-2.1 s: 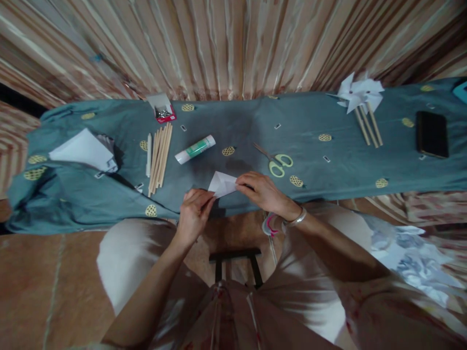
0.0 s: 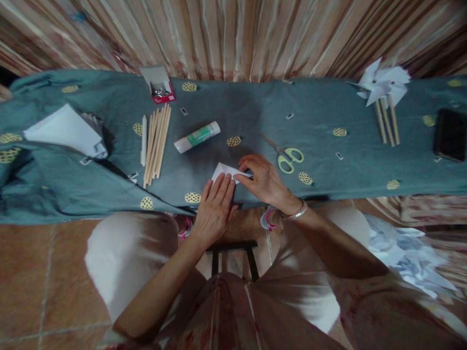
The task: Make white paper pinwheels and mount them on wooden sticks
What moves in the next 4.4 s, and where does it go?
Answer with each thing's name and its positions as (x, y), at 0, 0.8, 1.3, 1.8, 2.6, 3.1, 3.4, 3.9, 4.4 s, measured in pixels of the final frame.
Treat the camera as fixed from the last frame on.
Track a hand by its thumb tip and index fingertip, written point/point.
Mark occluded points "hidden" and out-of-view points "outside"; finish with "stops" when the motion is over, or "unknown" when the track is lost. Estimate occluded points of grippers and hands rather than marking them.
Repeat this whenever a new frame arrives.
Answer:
small creased white paper square: (227, 174) (226, 178) (224, 178) (224, 171) (234, 156) (226, 152) (223, 149) (223, 144) (218, 137)
scissors with light green handles: (283, 154) (283, 154) (283, 154) (283, 154) (283, 154) (283, 154) (280, 153) (271, 150) (259, 151)
left hand: (236, 204)/(236, 181) (212, 213)/(214, 190) (207, 219)/(206, 197) (198, 200)/(190, 176) (232, 158)/(225, 170) (220, 153)/(215, 166) (216, 151)/(213, 162) (215, 148)/(213, 156) (211, 140)/(210, 146)
right hand: (235, 175)/(239, 176) (247, 176)/(245, 173) (243, 177)/(241, 173) (249, 175)/(244, 176) (268, 158)/(254, 156) (271, 154)/(263, 146) (287, 159)/(285, 153) (276, 159)/(277, 152) (253, 153)/(247, 152)

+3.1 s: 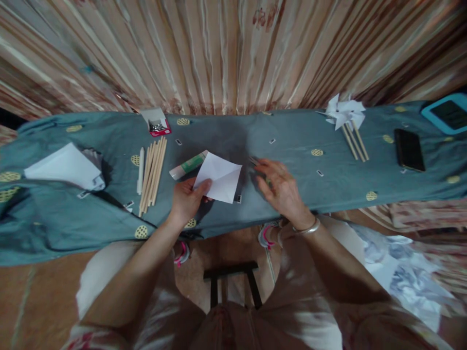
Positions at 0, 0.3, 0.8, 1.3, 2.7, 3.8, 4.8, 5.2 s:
small creased white paper square: (218, 178) (216, 176) (215, 171) (210, 166) (196, 161) (199, 162) (204, 165) (203, 164)
scissors with light green handles: (264, 168) (268, 174) (260, 172) (248, 176) (229, 199) stops
left hand: (212, 180)/(209, 191) (209, 178)/(207, 188) (208, 175)/(207, 182) (204, 170)/(204, 174) (193, 166)/(196, 163) (196, 168)/(198, 167) (200, 170)/(201, 168) (199, 171)/(201, 168)
right hand: (259, 178)/(252, 171) (274, 179)/(273, 174) (264, 180)/(265, 174) (241, 180)/(237, 177) (221, 214)/(221, 209) stops

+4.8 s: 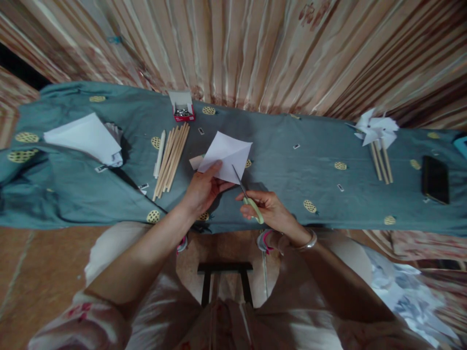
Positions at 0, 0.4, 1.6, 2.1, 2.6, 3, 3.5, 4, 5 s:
small creased white paper square: (227, 157) (226, 157) (229, 160) (229, 161) (227, 157) (218, 151) (237, 182) (242, 167) (215, 147)
scissors with light green handles: (247, 195) (245, 195) (246, 194) (246, 194) (247, 196) (263, 197) (275, 173) (269, 170) (246, 198)
left hand: (223, 163)/(223, 161) (221, 163)/(223, 161) (226, 166)/(226, 164) (225, 166)/(226, 164) (224, 164)/(224, 161) (214, 158)/(215, 154) (235, 179)/(234, 176) (250, 184)/(244, 181) (224, 159)/(215, 158)
right hand: (237, 211)/(237, 203) (236, 212)/(237, 202) (237, 211)/(238, 203) (236, 209)/(238, 204) (238, 209)/(239, 206) (253, 211)/(253, 203) (257, 188)/(263, 175) (249, 181)/(258, 173) (236, 210)/(236, 208)

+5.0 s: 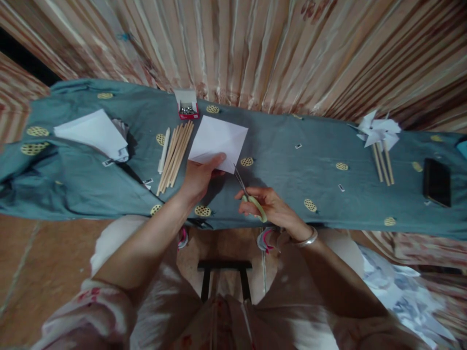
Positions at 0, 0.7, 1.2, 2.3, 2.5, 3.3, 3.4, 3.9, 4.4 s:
small creased white paper square: (219, 144) (225, 149) (225, 149) (223, 150) (225, 152) (227, 153) stops
left hand: (227, 156)/(218, 155) (232, 160)/(225, 157) (232, 160)/(224, 158) (231, 162)/(225, 159) (233, 164)/(226, 162) stops

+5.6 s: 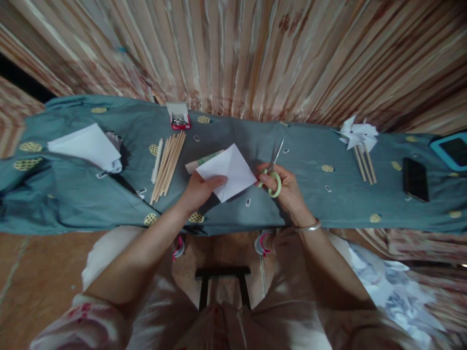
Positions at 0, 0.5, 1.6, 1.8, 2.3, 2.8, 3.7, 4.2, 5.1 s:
small creased white paper square: (228, 173) (243, 180) (228, 163) (210, 151) (205, 148) (207, 151) (207, 151) (206, 151) (211, 155)
scissors with light green handles: (272, 169) (269, 158) (262, 154) (251, 164) (232, 186) stops
left hand: (229, 177)/(225, 169) (240, 187)/(234, 192) (223, 162)/(225, 162) (204, 150)/(206, 146) (198, 147)/(204, 144) (200, 151)/(206, 147) (200, 154)/(205, 147) (200, 150)/(205, 145) (206, 154)/(210, 151)
right hand: (257, 176)/(258, 171) (249, 164)/(256, 160) (245, 153)/(248, 156) (242, 161)/(239, 170) (222, 199)/(226, 199) (222, 194)/(226, 199) (220, 197)/(225, 199) stops

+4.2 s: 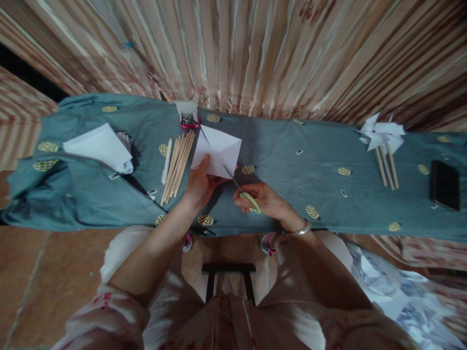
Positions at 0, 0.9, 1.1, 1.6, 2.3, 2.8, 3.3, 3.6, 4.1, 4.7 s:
small creased white paper square: (216, 153) (222, 156) (221, 156) (220, 155) (215, 152) (214, 151) (228, 163) (235, 171) (243, 180) (247, 168)
scissors with light green handles: (241, 192) (241, 189) (241, 189) (241, 189) (242, 192) (254, 195) (269, 186) (278, 176) (269, 176) (269, 175)
left hand: (211, 152)/(216, 146) (217, 156)/(220, 152) (215, 158)/(220, 153) (215, 158)/(222, 153) (210, 152)/(213, 148) (207, 151)/(209, 143) (224, 161)/(225, 156) (230, 166)/(232, 165) (237, 173)/(240, 168) (248, 181)/(248, 179)
right hand: (231, 206)/(236, 203) (231, 204)/(236, 201) (231, 203)/(236, 201) (230, 203)/(236, 200) (231, 206)/(238, 203) (246, 208)/(250, 207) (260, 193)/(260, 194) (267, 179)/(265, 181) (254, 188)/(255, 179) (252, 178)/(253, 175)

